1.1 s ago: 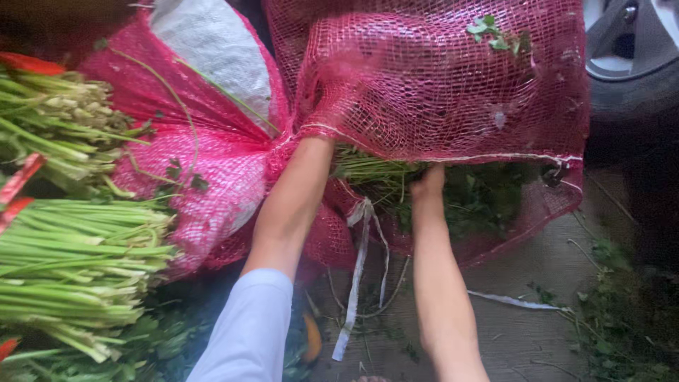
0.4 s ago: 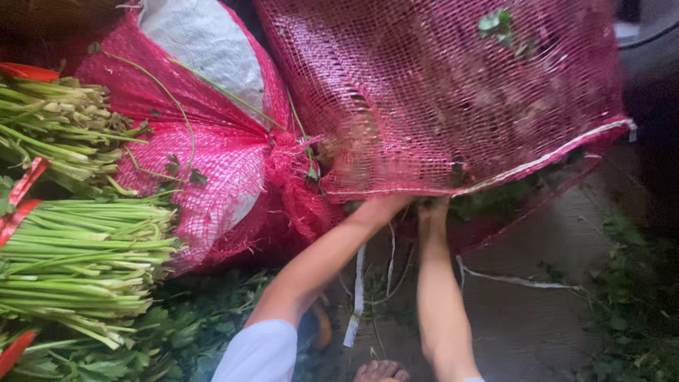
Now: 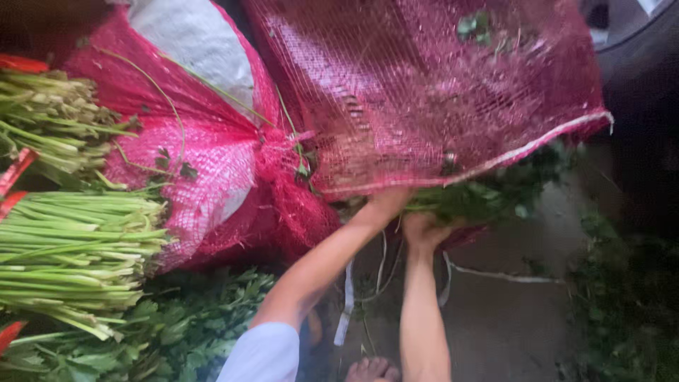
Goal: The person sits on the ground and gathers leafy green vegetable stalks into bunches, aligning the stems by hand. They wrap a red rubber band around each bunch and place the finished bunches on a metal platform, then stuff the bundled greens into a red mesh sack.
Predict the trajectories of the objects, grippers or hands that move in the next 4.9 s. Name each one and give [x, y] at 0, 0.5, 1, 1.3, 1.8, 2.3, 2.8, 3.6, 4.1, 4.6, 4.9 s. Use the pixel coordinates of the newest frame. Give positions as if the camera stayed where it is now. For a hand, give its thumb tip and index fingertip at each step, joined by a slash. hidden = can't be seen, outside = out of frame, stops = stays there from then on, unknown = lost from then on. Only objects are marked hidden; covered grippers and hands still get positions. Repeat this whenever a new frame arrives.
large bunch of leafy celery stalks: [467, 189] [438, 160] [439, 173] [442, 192] [446, 198] [453, 209] [457, 224] [464, 209] [468, 251] [470, 251] [463, 254]
open red mesh sack: [435, 90] [437, 58] [433, 75] [431, 84] [437, 90] [421, 83] [412, 84] [410, 71] [427, 95] [411, 95] [402, 92]
left hand: [420, 180]/[416, 173] [378, 82]/[379, 68] [384, 107]/[384, 96] [398, 139]/[398, 126] [381, 88]/[378, 73] [399, 97]/[394, 84] [400, 118]/[396, 103] [396, 91]/[387, 75] [396, 143]/[392, 125] [406, 116]/[395, 97] [407, 137]/[397, 116]
right hand: [461, 198]/[440, 175] [445, 178]/[429, 163] [442, 185]/[426, 169] [448, 201]/[429, 184] [443, 225]/[428, 212] [446, 225]/[431, 211] [431, 246]/[420, 235] [446, 244]/[432, 229] [457, 279]/[444, 262] [463, 284]/[450, 267] [465, 295]/[452, 276]

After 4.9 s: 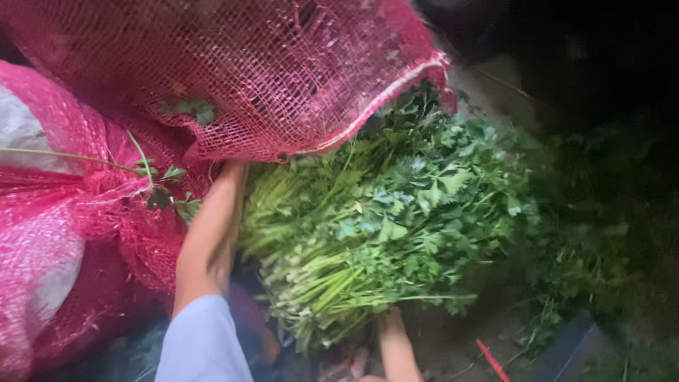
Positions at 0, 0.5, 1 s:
large bunch of leafy celery stalks: [382, 212] [447, 282] [423, 241]
open red mesh sack: [244, 69] [229, 123] [229, 123]
left hand: [284, 113]/[269, 92] [368, 190]/[352, 175] [354, 143]/[333, 133]
right hand: [398, 250]/[383, 235] [453, 347]/[440, 325] [464, 294]/[449, 274]

